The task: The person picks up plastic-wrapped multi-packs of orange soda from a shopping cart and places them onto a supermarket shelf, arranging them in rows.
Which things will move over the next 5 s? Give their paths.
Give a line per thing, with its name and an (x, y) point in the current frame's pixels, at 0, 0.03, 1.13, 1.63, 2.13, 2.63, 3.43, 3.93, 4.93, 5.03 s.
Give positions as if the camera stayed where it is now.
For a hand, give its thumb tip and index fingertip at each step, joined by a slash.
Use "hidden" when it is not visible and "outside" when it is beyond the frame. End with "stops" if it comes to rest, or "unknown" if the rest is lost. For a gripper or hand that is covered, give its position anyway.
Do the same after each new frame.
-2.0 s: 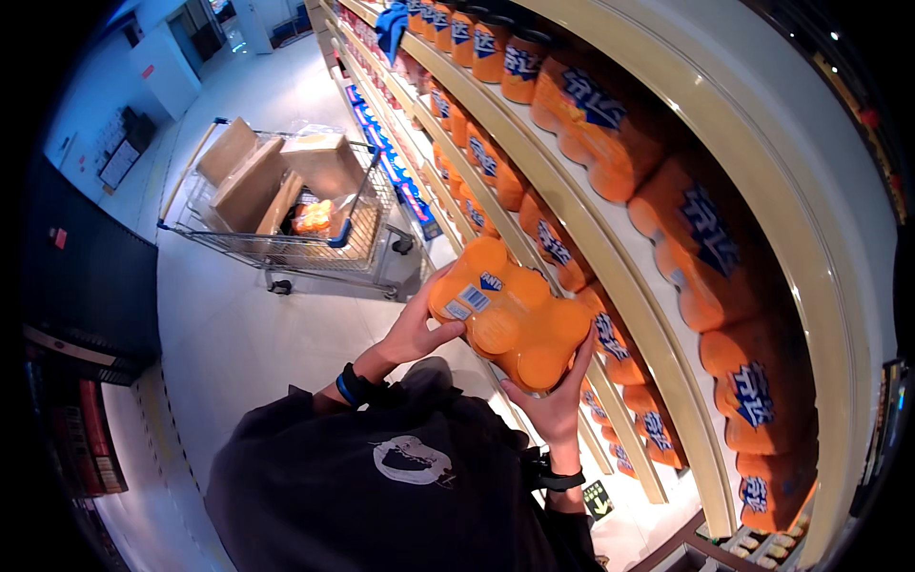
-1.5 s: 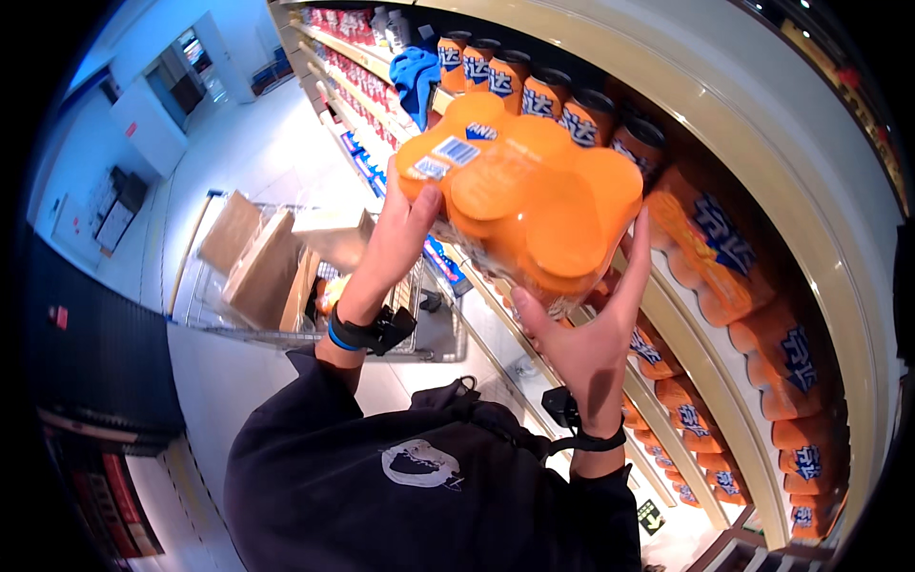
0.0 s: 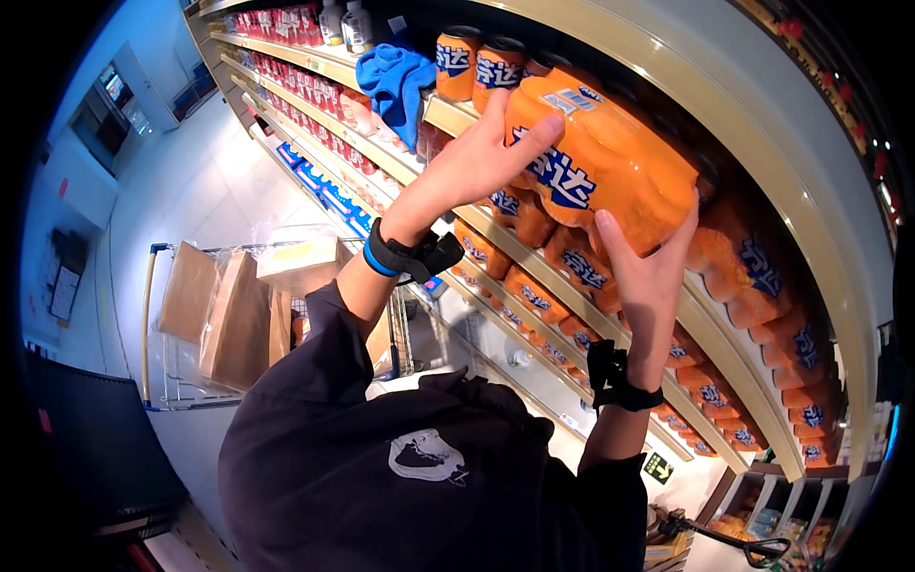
orange Fanta six-pack: (600, 160) (598, 157) (500, 91) (509, 90) (511, 85) (518, 83) (525, 81) (516, 83) stops
left hand: (557, 127)/(533, 102) (555, 126)/(531, 101) (445, 55)/(437, 59) (467, 45)/(449, 52) (471, 40)/(457, 56) (480, 40)/(464, 53) (488, 53)/(462, 56) (459, 39)/(464, 40) (498, 51)/(507, 50) (495, 49)/(504, 47)
right hand: (602, 218)/(683, 184) (600, 217)/(680, 184) (501, 128)/(587, 104) (513, 114)/(576, 113) (511, 110)/(579, 119) (517, 106)/(577, 122) (524, 108)/(570, 124) (555, 237)/(566, 202) (572, 256)/(575, 239) (574, 255)/(578, 238)

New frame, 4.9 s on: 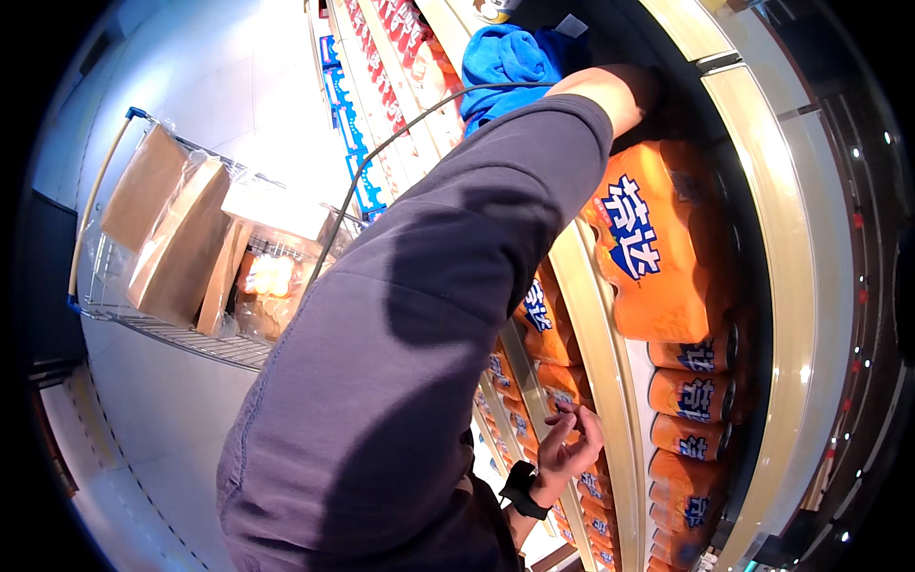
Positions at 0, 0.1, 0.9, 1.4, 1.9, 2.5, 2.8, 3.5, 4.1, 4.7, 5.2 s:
orange Fanta can: (691, 355) (691, 355) (691, 355) (691, 355) (691, 355) (691, 355) (691, 355) (691, 355) (691, 355) (702, 346) (708, 346)
orange Fanta can: (691, 395) (691, 395) (691, 395) (691, 395) (691, 395) (691, 395) (691, 395) (691, 395) (691, 395) (704, 387) (711, 386)
orange Fanta can: (689, 439) (689, 439) (689, 439) (689, 439) (689, 439) (689, 439) (689, 439) (689, 439) (689, 439) (698, 426) (707, 427)
left hand: (631, 120)/(637, 121) (629, 115)/(636, 116) (626, 102)/(640, 103) (629, 103)/(646, 103) (630, 109)/(645, 106) (633, 108)/(645, 104) (633, 101)/(640, 94) (289, 346)/(291, 327) (369, 394)/(388, 374) (675, 383)/(692, 387) (692, 370)/(732, 376)
right hand: (570, 415)/(584, 408) (573, 414)/(587, 408) (550, 409)/(550, 402) (546, 416)/(553, 409) (538, 415)/(543, 410) (537, 412)/(541, 407) (534, 405)/(538, 396) (468, 411)/(492, 377) (554, 423)/(584, 425) (682, 433)/(705, 410) (698, 409)/(726, 389)

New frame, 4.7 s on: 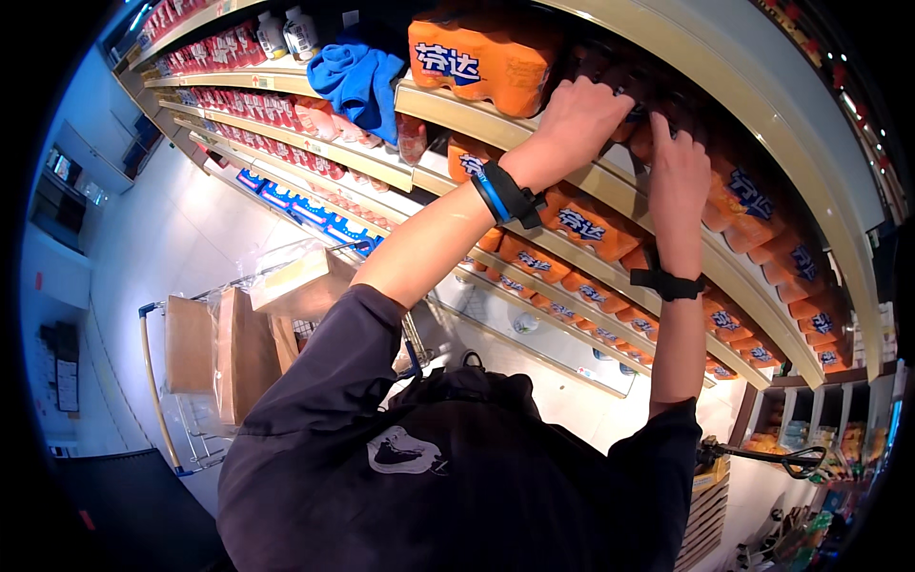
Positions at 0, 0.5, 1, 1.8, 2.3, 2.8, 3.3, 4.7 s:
orange Fanta six-pack: (325, 345) (325, 345) (325, 345) (325, 345) (325, 345) (325, 345) (325, 345) (348, 350)
orange Fanta can: (661, 129) (661, 117) (661, 105) stops
left hand: (605, 118)/(618, 107) (620, 106)/(645, 77) (619, 143)/(606, 128) (626, 148)/(608, 139) (624, 139)/(601, 136) (627, 153)/(620, 136) (349, 345)/(341, 337) (340, 333)/(340, 338)
right hand: (664, 150)/(654, 115) (655, 123)/(651, 89) (643, 152)/(648, 132) (631, 151)/(634, 149) (628, 142)/(632, 148) (623, 141)/(634, 124) (435, 314)/(430, 301) (372, 336)/(372, 338)

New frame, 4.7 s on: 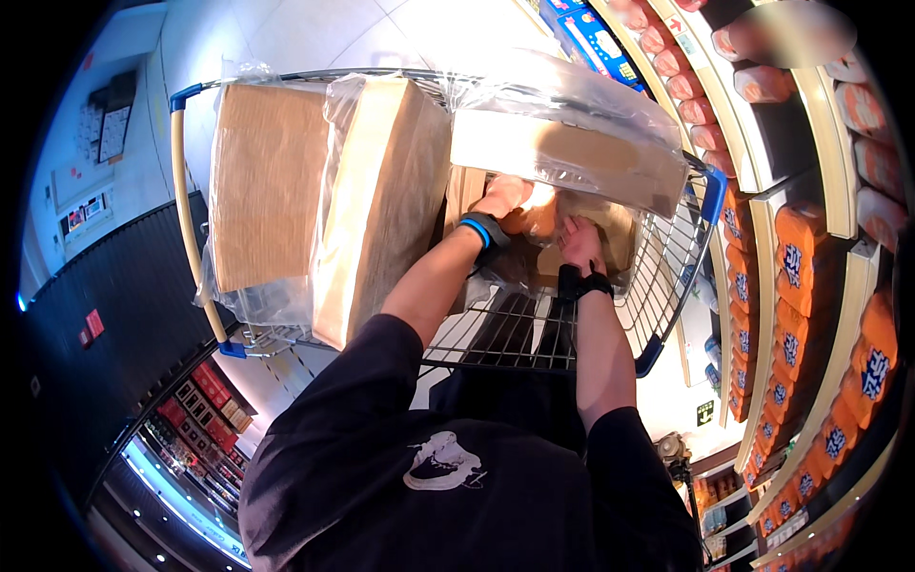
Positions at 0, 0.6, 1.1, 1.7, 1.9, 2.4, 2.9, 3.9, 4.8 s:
orange Fanta six-pack: (530, 212) (528, 207) (526, 237) (532, 249) (544, 253) (599, 288) (680, 473) hidden hidden
left hand: (531, 183)/(523, 182) (526, 177)/(513, 174) (525, 174)/(510, 176) (523, 183)/(508, 170) (535, 205)/(518, 169) (548, 229)/(563, 221) (611, 486)/(684, 439) unknown
right hand: (575, 217)/(567, 211) (535, 214)/(550, 216) (546, 245)/(544, 250) (567, 238)/(546, 246) (573, 246)/(564, 259) (628, 311)/(646, 290) (678, 483)/(724, 426) (804, 550)/(815, 536) unknown

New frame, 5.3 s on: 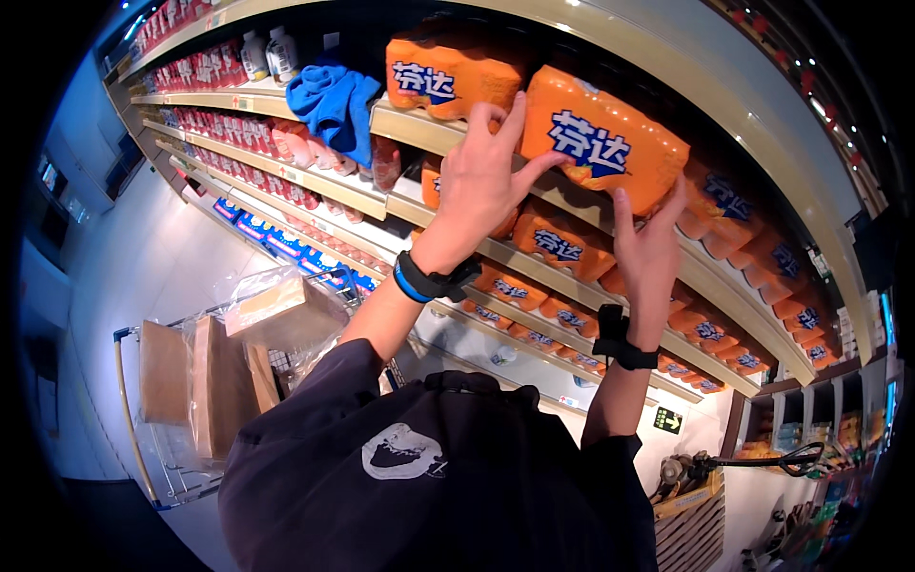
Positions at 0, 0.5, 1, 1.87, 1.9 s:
left hand: (556, 161)/(522, 97) (551, 147)/(526, 96) (549, 139)/(529, 94) (592, 174)/(596, 121) (593, 176)/(597, 122)
right hand: (621, 190)/(673, 178) (610, 190)/(673, 175) (612, 181)/(669, 166) (626, 188)/(667, 152) (627, 188)/(667, 153)

